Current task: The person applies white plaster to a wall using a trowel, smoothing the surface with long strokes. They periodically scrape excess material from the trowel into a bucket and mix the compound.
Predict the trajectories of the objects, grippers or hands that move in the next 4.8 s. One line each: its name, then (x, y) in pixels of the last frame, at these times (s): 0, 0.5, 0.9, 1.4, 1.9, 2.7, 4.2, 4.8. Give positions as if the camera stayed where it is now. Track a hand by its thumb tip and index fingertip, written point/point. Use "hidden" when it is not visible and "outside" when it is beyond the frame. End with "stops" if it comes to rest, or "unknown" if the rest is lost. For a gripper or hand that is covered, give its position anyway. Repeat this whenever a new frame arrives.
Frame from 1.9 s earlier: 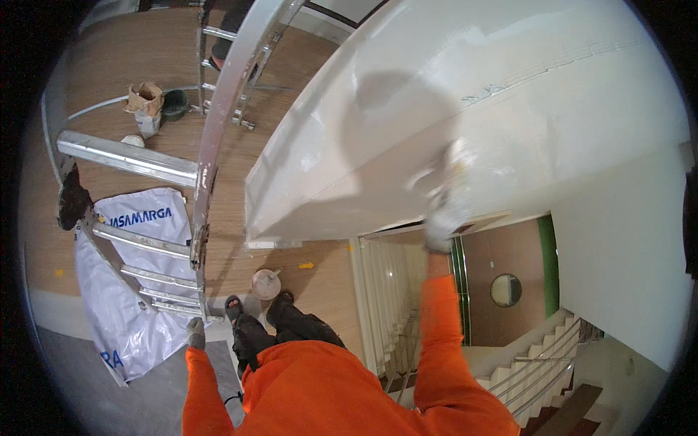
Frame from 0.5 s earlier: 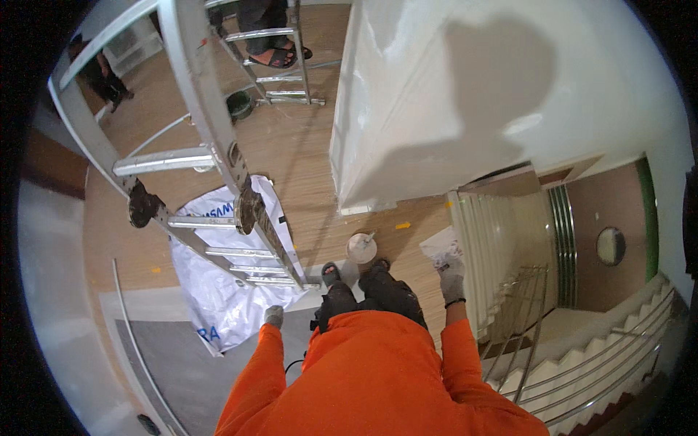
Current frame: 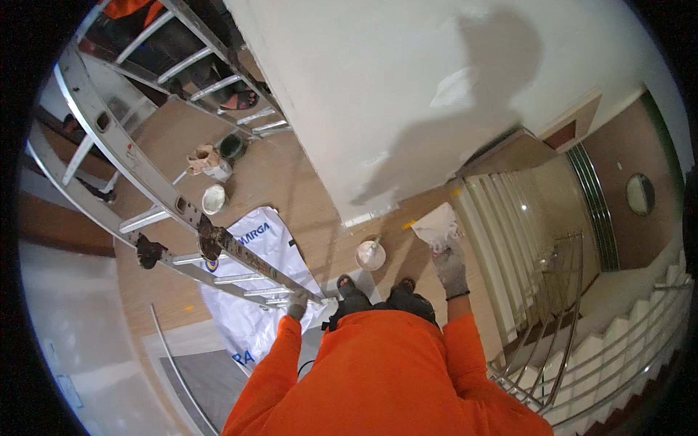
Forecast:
wide plaster-covered scraper: (437, 227) (462, 271) (473, 291) (433, 144) hidden hidden hidden hidden
left hand: (307, 293)/(308, 293) (349, 318)/(347, 319) (347, 332)/(341, 331) (345, 284)/(342, 282) (254, 254)/(244, 243) (105, 103)/(75, 101) (105, 100)/(89, 93) (99, 104)/(82, 98)
right hand: (447, 238)/(443, 234) (465, 306)/(473, 291) (460, 282)/(466, 273) (445, 152)/(437, 151) unknown

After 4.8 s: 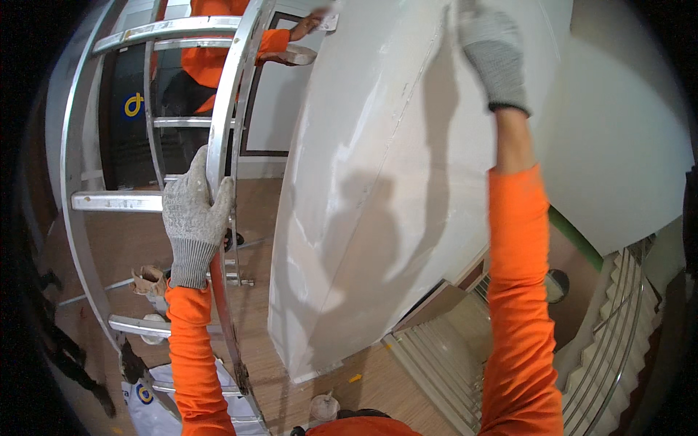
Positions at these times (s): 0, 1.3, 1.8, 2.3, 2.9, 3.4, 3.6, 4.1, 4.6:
wide plaster-covered scraper: (467, 9) (498, 4) (421, 77) (458, 31) (399, 172) (475, 107) (442, 133) (416, 258) (340, 286)
left hand: (222, 178)/(200, 146) (231, 182)/(208, 151) (222, 181)/(201, 150) (226, 179)/(202, 147) (226, 177)/(205, 149) (239, 176)/(217, 145) (236, 174)/(213, 144) (235, 177)/(212, 148) (233, 177)/(216, 149)
right hand: (463, 20)/(469, 10) outside (443, 88)/(441, 74) (464, 42)/(470, 27) (400, 202)/(395, 173) (473, 134)/(472, 107) (447, 167)/(448, 141) (413, 275)/(419, 263) (343, 293)/(350, 274)

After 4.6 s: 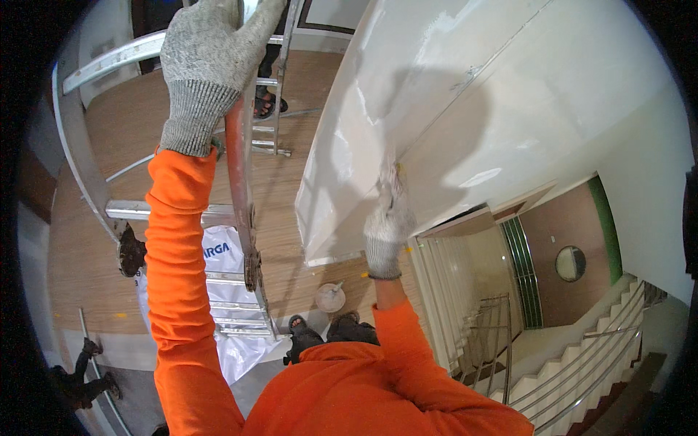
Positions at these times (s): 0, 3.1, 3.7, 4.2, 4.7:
wide plaster-covered scraper: (389, 178) (424, 203) (363, 222) (546, 151) (493, 223)
right hand: (392, 186)/(405, 166) (414, 230)/(416, 223) (363, 218)/(361, 217) (529, 200)/(528, 188) (412, 363)/(414, 362)

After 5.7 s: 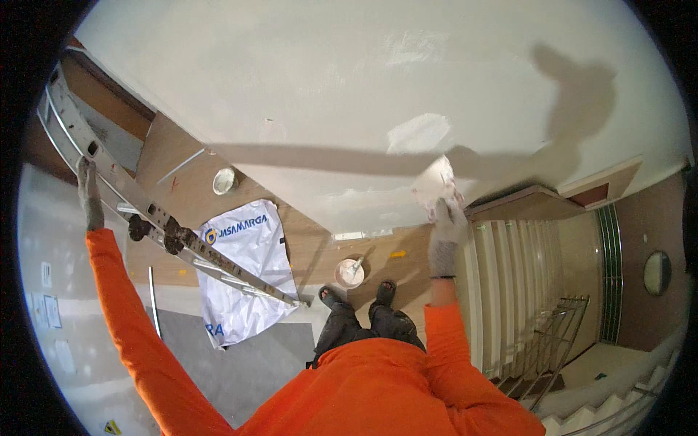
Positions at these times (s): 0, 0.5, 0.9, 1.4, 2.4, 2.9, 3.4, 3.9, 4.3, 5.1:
wide plaster-covered scraper: (437, 187) (363, 151) (407, 143) (370, 141) (322, 39) outside outside (115, 114) (193, 17) outside
left hand: (90, 164)/(86, 155) (240, 309)/(229, 296) (285, 360)/(285, 349) (277, 351)/(272, 342) (107, 220)/(93, 213) (117, 171)/(105, 163) (118, 172)/(107, 164) unknown
right hand: (443, 204)/(445, 193) (350, 169)/(367, 149) (388, 156)/(401, 150) (359, 154)/(364, 147) (340, 54)/(350, 43) (224, 15)/outside (282, 21)/outside (136, 137)/(108, 105) (224, 53)/(178, 25) (228, 34)/outside

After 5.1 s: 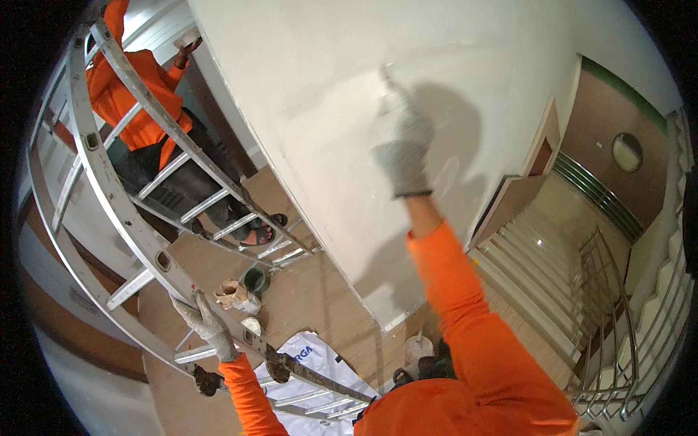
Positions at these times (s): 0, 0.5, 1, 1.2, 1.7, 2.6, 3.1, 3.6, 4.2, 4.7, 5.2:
wide plaster-covered scraper: (388, 80) (416, 73) (440, 67) (369, 80) (465, 67) (314, 122) (495, 52) (485, 56) (355, 141) (472, 59) (396, 343)
left hand: (195, 292)/(173, 288) (195, 293)/(173, 288) (193, 297)/(171, 292) (191, 294)/(170, 290) (189, 301)/(167, 299) (184, 305)/(165, 305) (182, 308)/(162, 309) (176, 315)/(156, 316) (172, 311)/(156, 311) (176, 316)/(167, 301) (366, 406)/(357, 409)
right hand: (382, 113)/(388, 81) (405, 89)/(419, 67) (440, 89)/(443, 72) (368, 104)/(369, 87) (455, 87)/(461, 65) (336, 160)/(331, 123) (491, 65)/(497, 51) (478, 81)/(477, 61) (374, 175)/(361, 136) (445, 75)/(451, 70) (400, 332)/(395, 335)

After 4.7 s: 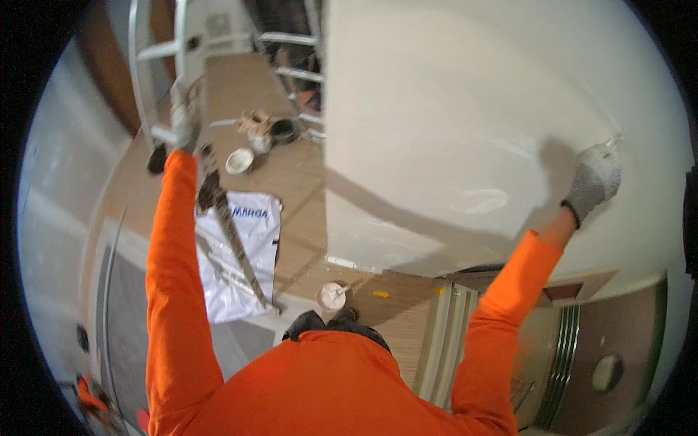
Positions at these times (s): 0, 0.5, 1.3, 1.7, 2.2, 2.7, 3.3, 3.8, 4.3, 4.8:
wide plaster-covered scraper: (611, 145) (309, 270) (303, 378) (347, 397) (341, 420) outside (145, 386) (165, 421) (91, 330) hidden
small plaster bucket with putty knife: (333, 296) (333, 296) (333, 296) (341, 290) (299, 318) (229, 314) (199, 308) (119, 259) (144, 258) (150, 263)
left hand: (179, 93)/(185, 77) (240, 288)/(235, 283) (305, 376)/(308, 373) (348, 394)/(352, 393) (341, 416)/(342, 413) outside (144, 385)/(149, 384) (161, 399)/(164, 404) (93, 328)/(92, 330) (62, 146)/(66, 148)
right hand: (575, 127)/(585, 132) (320, 265)/(316, 264) (341, 301)/(345, 298) (349, 282)/(352, 279) (313, 308)/(317, 307) (252, 314)/(254, 313) (192, 317)/(198, 318) (128, 270)/(132, 277) (145, 274)/(149, 280) (148, 284)/(153, 283)

